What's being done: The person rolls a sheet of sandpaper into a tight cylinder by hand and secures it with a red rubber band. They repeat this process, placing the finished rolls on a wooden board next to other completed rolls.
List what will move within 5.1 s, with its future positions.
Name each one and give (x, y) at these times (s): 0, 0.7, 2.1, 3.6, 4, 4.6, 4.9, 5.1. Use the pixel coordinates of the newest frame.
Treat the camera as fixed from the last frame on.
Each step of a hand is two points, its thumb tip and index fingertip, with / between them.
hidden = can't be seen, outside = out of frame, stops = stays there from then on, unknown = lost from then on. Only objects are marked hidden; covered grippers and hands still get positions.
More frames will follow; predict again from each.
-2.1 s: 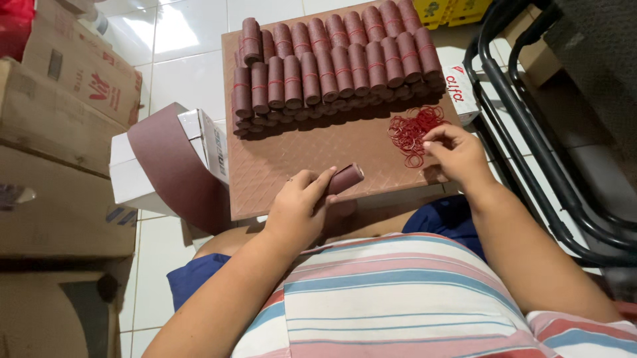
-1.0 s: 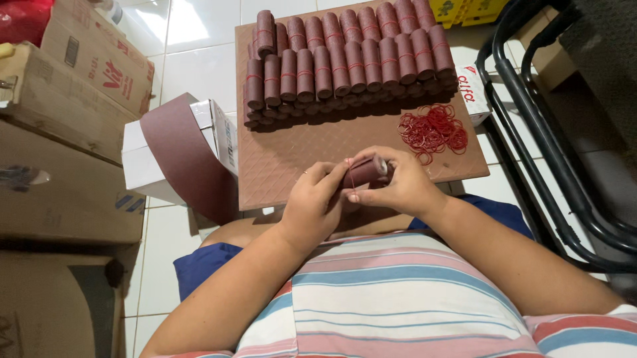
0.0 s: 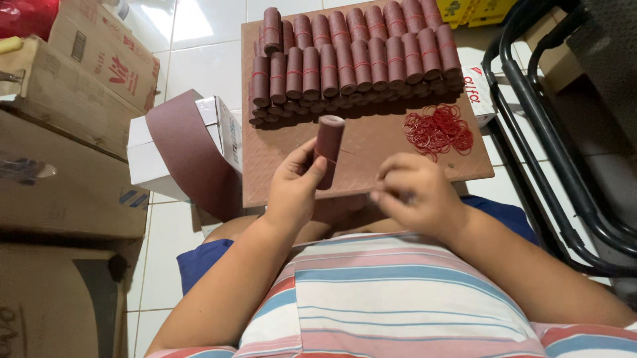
rolled maroon sandpaper cylinder: (327, 151) (386, 202) (371, 176) (447, 33) (446, 34) stops
left hand: (324, 159)/(321, 136) (372, 208)/(378, 189) (358, 189)/(361, 174) (346, 183)/(353, 167) (348, 182)/(352, 167) (350, 180)/(351, 166) (344, 176)/(346, 165) (336, 168)/(334, 164)
right hand: (373, 194)/(394, 203) (383, 170)/(375, 136) (374, 187)/(372, 162) (436, 63)/(450, 47) (436, 62)/(456, 39) (432, 57)/(444, 35) (434, 58)/(449, 47) (390, 105)/(391, 107)

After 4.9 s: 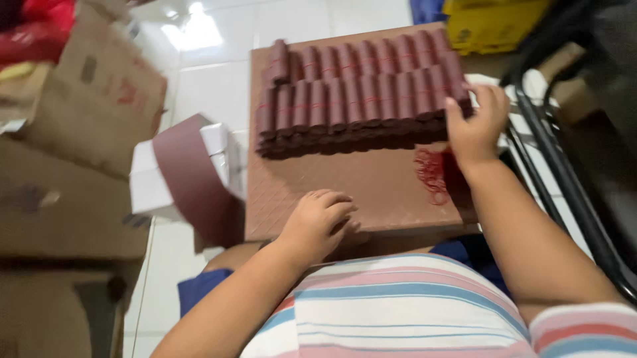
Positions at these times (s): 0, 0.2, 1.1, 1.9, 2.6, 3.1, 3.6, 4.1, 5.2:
long maroon sandpaper strip: (191, 177) (191, 177) (185, 183) (203, 182) (173, 174) (177, 159) (185, 129) (434, 75) (323, 155)
left hand: (355, 222)/(356, 210) (346, 213)/(343, 209) (184, 215)/(180, 216) (173, 219)/(187, 221) (180, 218)/(193, 217) (181, 217)/(190, 214) (191, 223)/(175, 222) (279, 237)/(268, 191) (371, 281)/(355, 251)
right hand: (446, 102)/(462, 92) (402, 149)/(403, 151) (225, 192)/(227, 188) (234, 186)/(237, 188) (157, 142)/(163, 142) unknown

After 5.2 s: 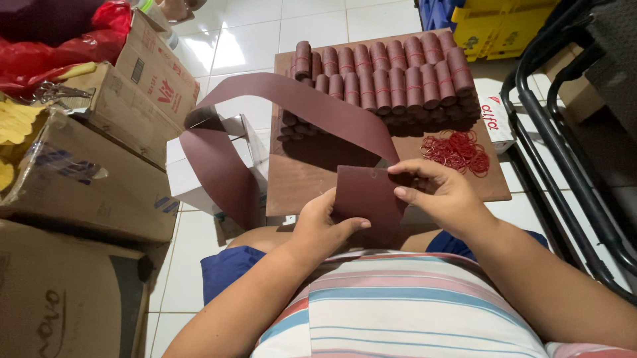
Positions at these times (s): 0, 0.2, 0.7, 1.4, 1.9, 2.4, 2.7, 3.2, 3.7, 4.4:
left hand: (370, 220)/(358, 197) (361, 209)/(337, 160) (362, 209)/(356, 192) (354, 223)/(357, 218) (358, 203)/(366, 200) (357, 209)/(357, 202) (355, 215)/(354, 211) (347, 222)/(348, 217) (351, 222)/(355, 211) (350, 215)/(353, 216)
right hand: (394, 193)/(392, 167) (392, 199)/(390, 175) (385, 208)/(382, 188) (380, 224)/(377, 214) (387, 202)/(380, 194) (391, 205)/(389, 192) (385, 208)/(383, 207) (378, 214)/(374, 210) (373, 218)/(371, 204) (376, 214)/(370, 206)

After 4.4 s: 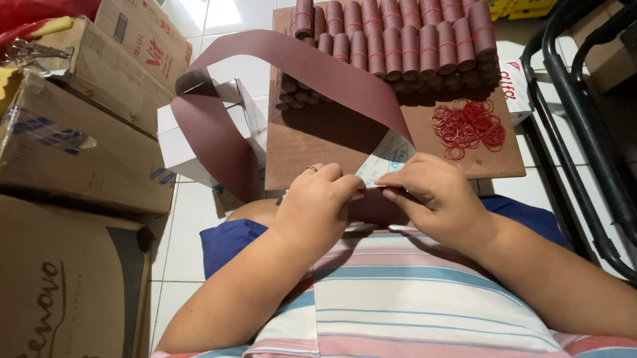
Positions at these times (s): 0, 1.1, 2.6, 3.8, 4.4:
long maroon sandpaper strip: (340, 81) (341, 80) (335, 79) (329, 88) (329, 85)
left hand: (352, 192)/(355, 192) (354, 187)/(359, 180) (363, 175)/(361, 172) (365, 180)/(363, 168) (369, 179)/(364, 168)
right hand: (381, 192)/(375, 183) (376, 186)/(374, 179) (383, 180)/(391, 144) (377, 183)/(379, 167) (390, 171)/(394, 175)

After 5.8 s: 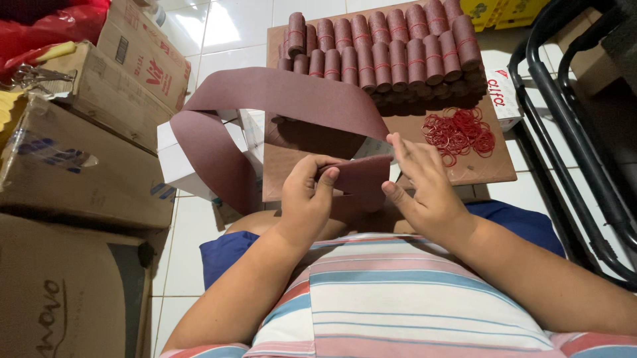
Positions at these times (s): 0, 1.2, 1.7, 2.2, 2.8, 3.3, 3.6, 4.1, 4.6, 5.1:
long maroon sandpaper strip: (318, 99) (317, 101) (319, 101) (317, 101) (274, 87) (276, 86) (272, 55) outside (388, 29) (389, 41)
left hand: (336, 166)/(342, 162) (355, 185)/(342, 169) (355, 183)/(344, 172) (355, 183)/(347, 163) (337, 191)/(330, 190) (307, 200)/(301, 200) (307, 201)/(298, 202) (315, 201)/(313, 199) (332, 185)/(326, 185) (340, 186)/(335, 186)
right hand: (384, 183)/(394, 134) (379, 175)/(385, 160) (382, 171)/(385, 170) (377, 174)/(378, 167) (286, 157)/(281, 127) (264, 151)/(254, 110) (248, 113)/(237, 63) outside outside (410, 89)/(413, 77)

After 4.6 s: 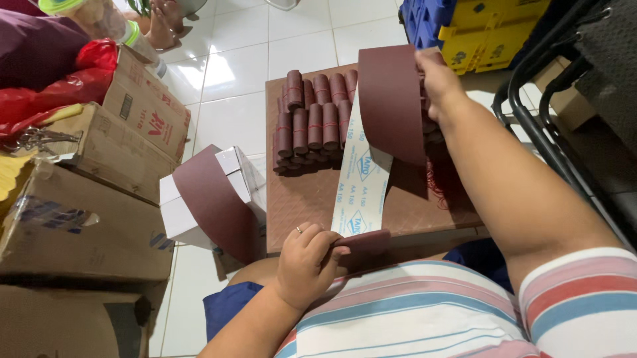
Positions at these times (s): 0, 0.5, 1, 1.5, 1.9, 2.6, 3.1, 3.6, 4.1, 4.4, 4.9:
long maroon sandpaper strip: (386, 94) (388, 106) (376, 107) (381, 116) (385, 133) (387, 139) stops
left hand: (345, 246)/(337, 244) (353, 247)/(346, 245) (356, 242)/(347, 240) (385, 237)/(372, 237) (396, 248)/(382, 248) (403, 252)/(389, 235) (403, 249)/(393, 232) (404, 246)/(393, 227) (400, 237)/(387, 222) (395, 235)/(384, 213) (387, 223)/(379, 212)
right hand: (418, 53)/(414, 58) (410, 144)/(411, 131) (396, 89)/(407, 53) (405, 256)/(392, 226) (408, 254)/(403, 238) (410, 248)/(411, 231) (413, 246)/(411, 236) (416, 242)/(415, 229) (412, 244)/(418, 215) (417, 230)/(421, 222) (416, 238)/(432, 186)

